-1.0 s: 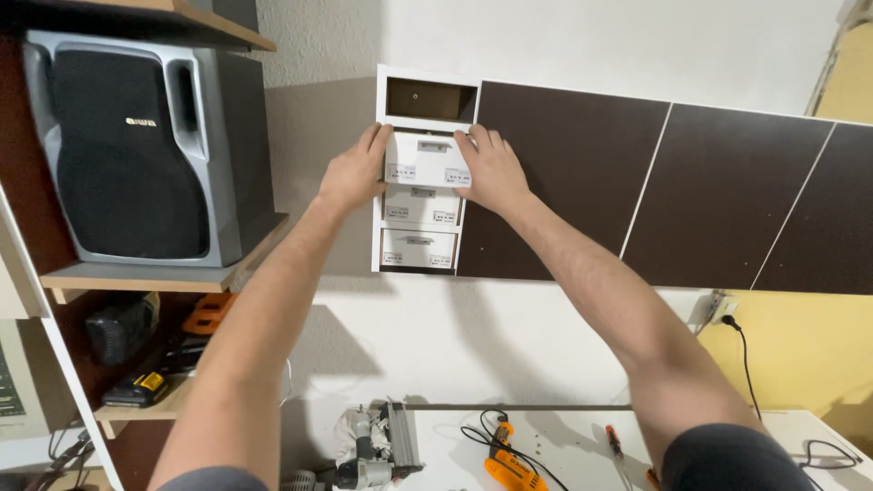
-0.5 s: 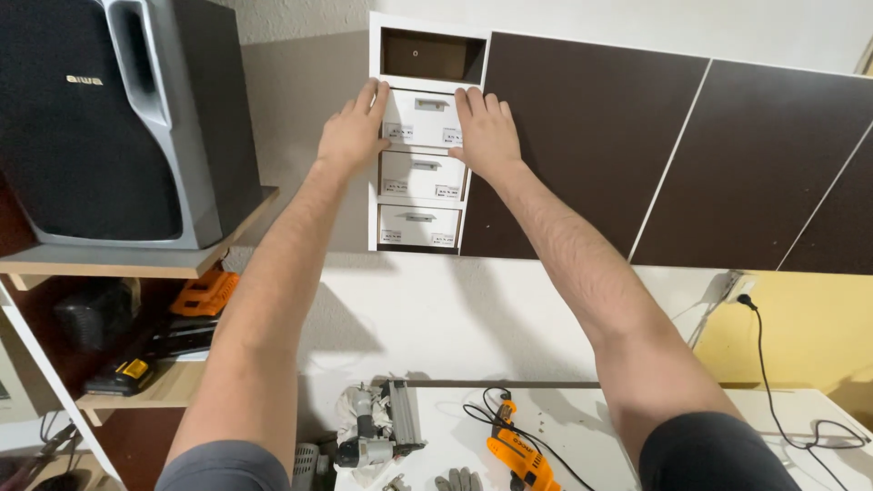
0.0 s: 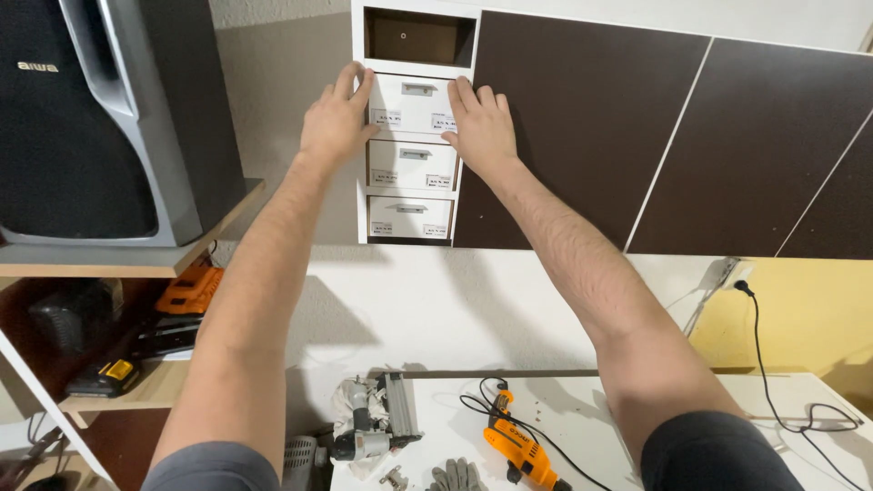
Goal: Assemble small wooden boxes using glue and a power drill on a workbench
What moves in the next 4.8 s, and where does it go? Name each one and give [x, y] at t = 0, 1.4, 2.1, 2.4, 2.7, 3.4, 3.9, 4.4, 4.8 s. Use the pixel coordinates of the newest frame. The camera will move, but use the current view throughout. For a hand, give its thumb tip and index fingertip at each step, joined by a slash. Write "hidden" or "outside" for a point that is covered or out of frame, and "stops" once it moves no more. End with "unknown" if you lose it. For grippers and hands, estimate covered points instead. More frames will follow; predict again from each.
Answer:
left hand: [377, 130]/[367, 71] outside outside outside outside outside outside outside outside
right hand: [444, 135]/[453, 81] outside outside outside outside outside outside outside outside

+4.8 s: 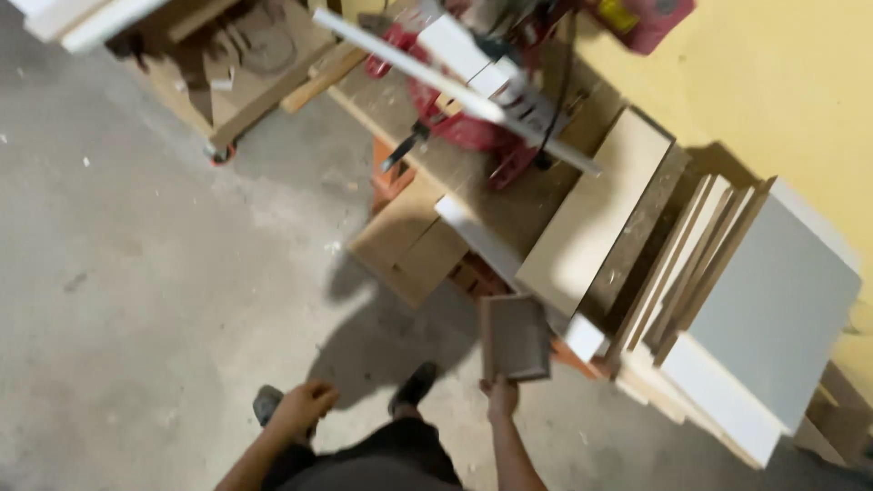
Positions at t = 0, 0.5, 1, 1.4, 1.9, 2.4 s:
shallow white wooden box: [514, 337] [72, 341] outside outside outside outside
left hand: [337, 392]/[335, 396] [85, 373]/[53, 361] outside outside outside outside
right hand: [500, 376]/[495, 376] [66, 425]/[105, 416] outside outside outside outside

